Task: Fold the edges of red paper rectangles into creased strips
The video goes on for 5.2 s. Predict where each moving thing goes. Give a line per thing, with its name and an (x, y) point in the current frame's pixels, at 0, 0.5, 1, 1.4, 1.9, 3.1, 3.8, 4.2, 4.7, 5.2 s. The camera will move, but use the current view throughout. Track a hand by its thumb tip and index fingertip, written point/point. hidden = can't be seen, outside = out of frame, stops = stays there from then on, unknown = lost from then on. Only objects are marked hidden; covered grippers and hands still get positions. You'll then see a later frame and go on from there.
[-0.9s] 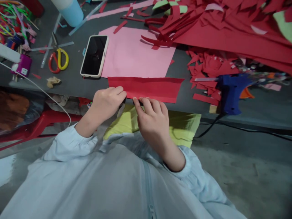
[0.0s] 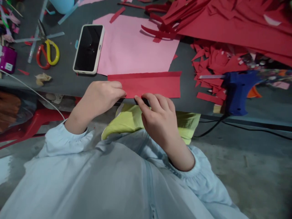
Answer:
red paper rectangle with folded edge: (144, 85) (145, 84) (145, 83) (145, 88) (142, 94) (160, 108) (160, 100) (158, 101) (158, 106) (158, 107)
right hand: (145, 109)/(136, 97) (144, 110)/(135, 98) (144, 109)/(136, 97) (150, 111)/(139, 103) (151, 114)/(142, 108) (170, 130)/(167, 134) (167, 126)/(163, 126) (166, 125)/(162, 127) (169, 127)/(164, 131) (170, 127)/(165, 132)

